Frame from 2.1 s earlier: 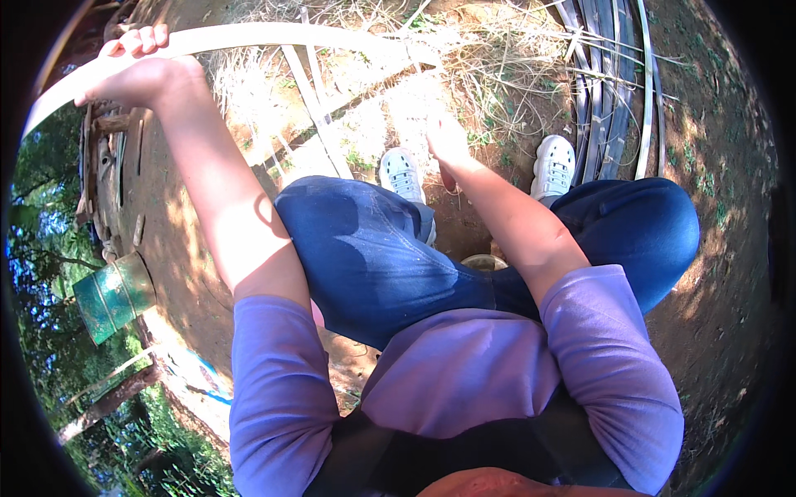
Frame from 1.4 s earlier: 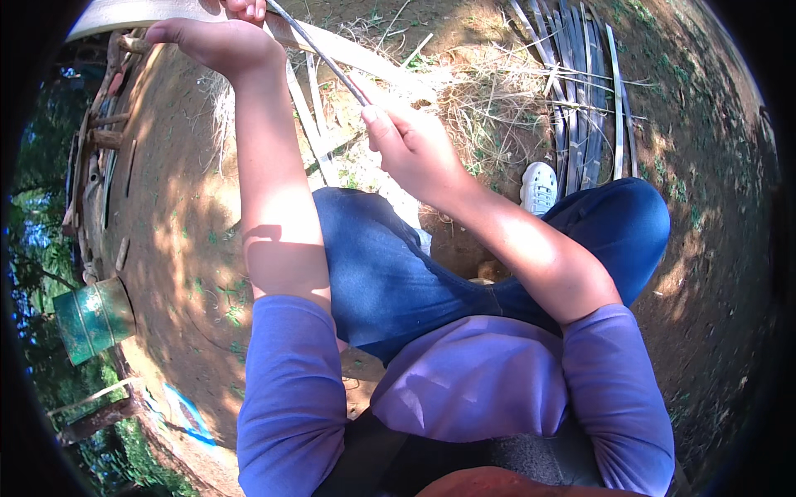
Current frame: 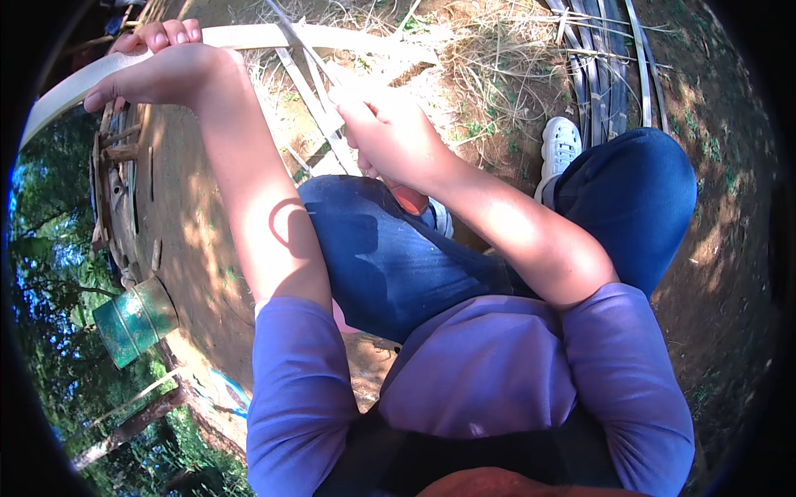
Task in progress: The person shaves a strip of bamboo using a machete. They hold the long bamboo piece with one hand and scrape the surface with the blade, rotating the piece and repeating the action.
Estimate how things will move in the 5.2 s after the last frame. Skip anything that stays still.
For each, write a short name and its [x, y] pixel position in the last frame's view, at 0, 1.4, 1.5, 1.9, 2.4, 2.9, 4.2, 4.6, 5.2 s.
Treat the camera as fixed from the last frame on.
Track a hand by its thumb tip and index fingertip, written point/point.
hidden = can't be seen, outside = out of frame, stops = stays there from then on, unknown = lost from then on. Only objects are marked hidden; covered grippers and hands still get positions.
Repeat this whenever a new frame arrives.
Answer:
machete with a wooden handle: [327, 75] [417, 90] [422, 88] [447, 99] [452, 92] outside outside outside outside
bamboo strip with a dark outer side: [230, 36] [253, 30] [256, 38] [262, 23] [249, 28] [254, 10] outside outside outside
left hand: [84, 127]/[138, 36] [82, 118]/[137, 40] [80, 122]/[134, 43] [75, 113]/[134, 34] [77, 93]/[124, 53] [192, 7]/[189, 5] unknown
right hand: [342, 110]/[333, 97] [411, 99]/[413, 116] [418, 91]/[417, 110] [451, 109]/[446, 122] [448, 95]/[444, 102] outside [443, 1]/outside outside outside

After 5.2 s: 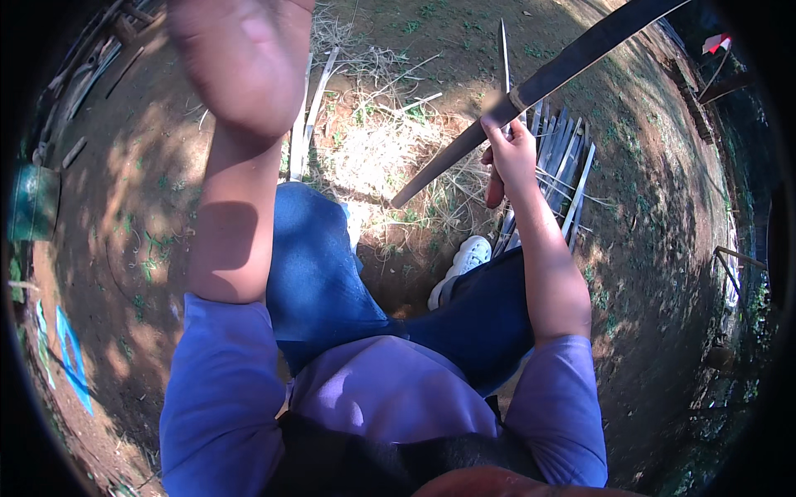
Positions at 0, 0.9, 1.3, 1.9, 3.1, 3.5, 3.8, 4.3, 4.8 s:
machete with a wooden handle: [505, 84] [565, 124] [563, 115] [568, 104] [567, 129] [520, 121] [450, 126] [536, 110] [459, 119]
bamboo strip with a dark outer side: [537, 86] [481, 123] [490, 115] [508, 138] [465, 95] [473, 94] [473, 92] [488, 100] [487, 94]
left hand: outside [474, 156]/[483, 141] [496, 139]/[496, 120] [467, 220]/[460, 188] [465, 144]/[462, 149] [471, 144]/[466, 150] [470, 146]/[464, 146] [467, 165]/[460, 170] [469, 156]/[463, 162]
right hand: [485, 119]/[487, 126] [567, 130]/[553, 136] [551, 113]/[547, 119] [550, 101]/[551, 105] [546, 148]/[552, 164] [512, 155]/[529, 165] [486, 168]/[500, 169] [527, 138]/[533, 144] [493, 162]/[505, 165]

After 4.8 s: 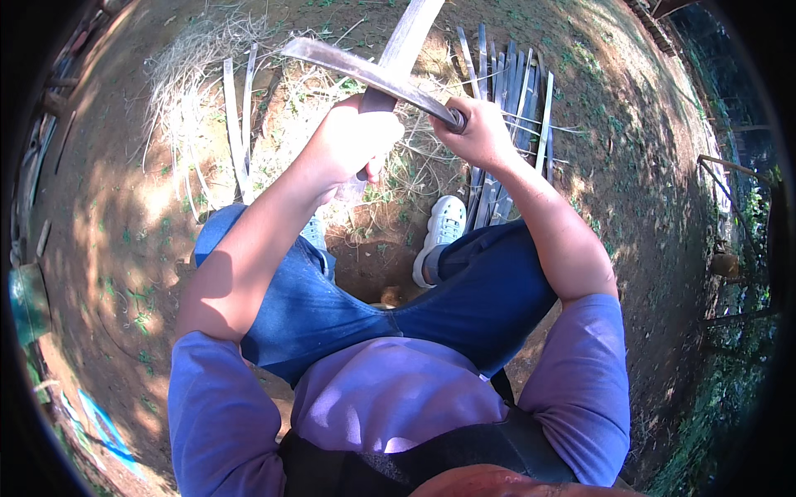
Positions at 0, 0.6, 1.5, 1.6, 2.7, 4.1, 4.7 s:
machete with a wooden handle: [386, 82] [545, 64] [435, 70] [441, 69] [518, 57] [476, 53] [574, 90]
bamboo strip with a dark outer side: [403, 47] [458, 83] [417, 75] [421, 75] [443, 98] [437, 105] [488, 140]
left hand: [400, 125]/[395, 133] [421, 180]/[412, 171] [407, 141]/[388, 156] [408, 143]/[389, 157] [413, 186]/[402, 185] [412, 199]/[408, 188] [415, 255]/[413, 238]
right hand: [437, 120]/[452, 119] [518, 79]/[523, 93] [461, 109]/[473, 110] [467, 106]/[476, 106] [499, 87]/[506, 95] [486, 99]/[490, 99] [548, 107]/[548, 115]

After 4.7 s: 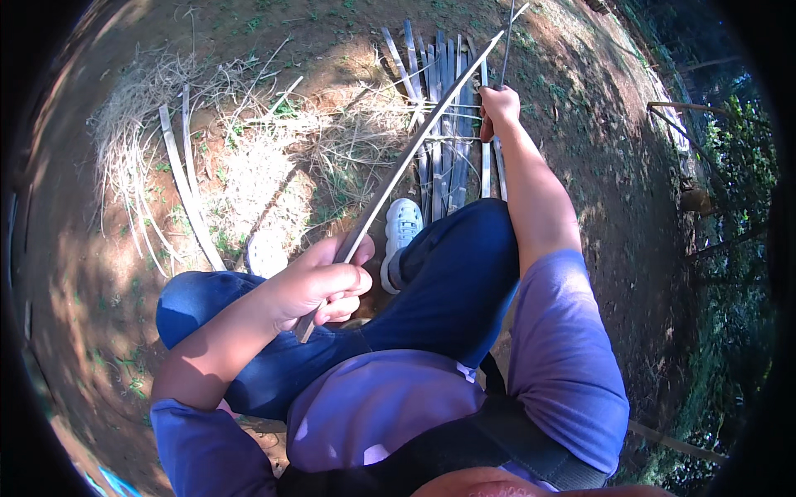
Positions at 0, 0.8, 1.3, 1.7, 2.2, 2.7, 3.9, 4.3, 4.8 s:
machete with a wooden handle: [505, 68] [510, 70] [377, 67] [297, 135] [397, 66] [339, 102] [381, 70] [423, 74] [521, 85]
bamboo strip with a dark outer side: [414, 145] [439, 149] [343, 112] [262, 106] [340, 120] [318, 113] [345, 135] [368, 138] [427, 115]
left hand: [365, 278]/[359, 260] [373, 303]/[372, 283] [347, 196]/[362, 172] [282, 165]/[296, 161] [347, 204]/[351, 190] [330, 200]/[329, 179] [353, 247]/[348, 220] [362, 259]/[360, 230] [375, 260]/[379, 234]
right hand: [480, 91]/[483, 99] [488, 95]/[485, 103] [410, 109]/[423, 108] [356, 153]/[371, 139] [408, 102]/[413, 99] [388, 115]/[393, 107] [417, 106]/[421, 99] [448, 113]/[453, 103] [503, 108]/[504, 118]

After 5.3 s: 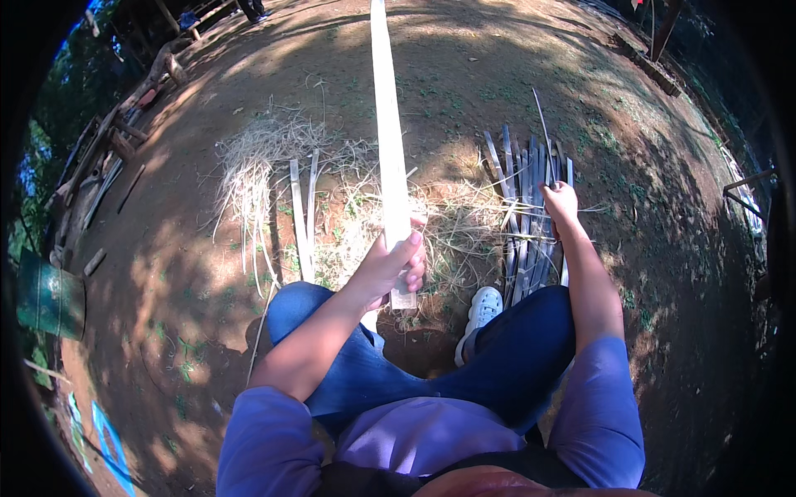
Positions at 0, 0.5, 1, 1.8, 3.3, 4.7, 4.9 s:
machete with a wooden handle: [549, 152] [495, 130] [471, 142] [496, 143] [533, 144] [577, 212] [581, 215]
bamboo strip with a dark outer side: [389, 130] [373, 117] [412, 202] [419, 232] [435, 244] [479, 208] [506, 199]
left hand: [423, 233]/[425, 224] [404, 238]/[405, 231] [353, 365]/[357, 357] [332, 408]/[336, 400] [329, 425]/[332, 417] [428, 290]/[435, 278] [480, 250]/[478, 253]
right hand: [543, 184]/[552, 194] [492, 173]/[503, 179] [489, 177]/[500, 179] [506, 182]/[513, 177] [541, 187]/[545, 180] [564, 218]/[569, 233] [569, 216]/[573, 233]

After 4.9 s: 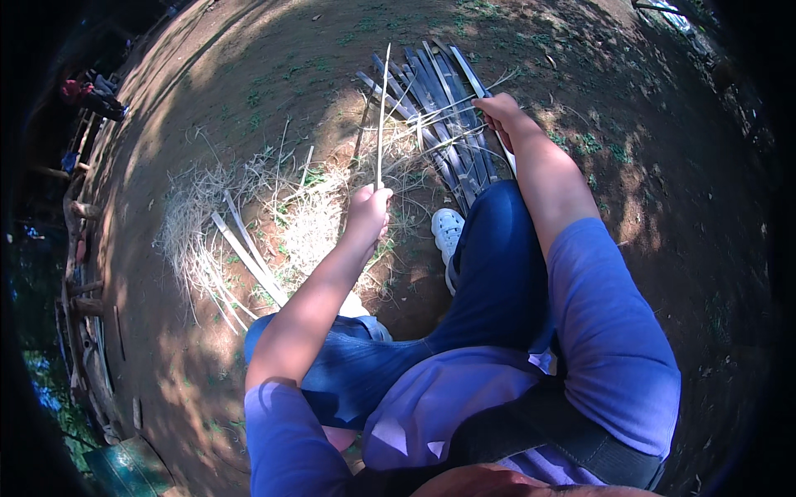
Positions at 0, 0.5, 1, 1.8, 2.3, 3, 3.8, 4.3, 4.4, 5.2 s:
machete with a wooden handle: [483, 93] [474, 62] [434, 125] [438, 145] [426, 147] [381, 149] [395, 143] [401, 141] [402, 143] [263, 170]
bamboo strip with a dark outer side: [381, 130] [438, 110] hidden hidden hidden hidden hidden hidden hidden hidden
pale bamboo strip with a node: [251, 265] [251, 265] [251, 265] [251, 265] [259, 298] [220, 262] [185, 188] [180, 173] [186, 167] [183, 199]
left hand: [387, 192]/[387, 196] [478, 166]/[452, 162] [275, 236]/[264, 226] [345, 348]/[329, 344] [332, 341]/[323, 345] [221, 330]/[209, 326] [117, 233]/[118, 205] [120, 194]/[102, 209] [119, 190]/[112, 180] [73, 252]/[78, 215]
right hand: [471, 102]/[486, 115] [470, 84]/[480, 96] [460, 138]/[477, 140] [458, 150]/[467, 148] [445, 149]/[453, 147] [403, 156]/[414, 154] [415, 150]/[431, 152] [424, 150]/[437, 152] [422, 149]/[435, 153] [276, 200]/[283, 207]

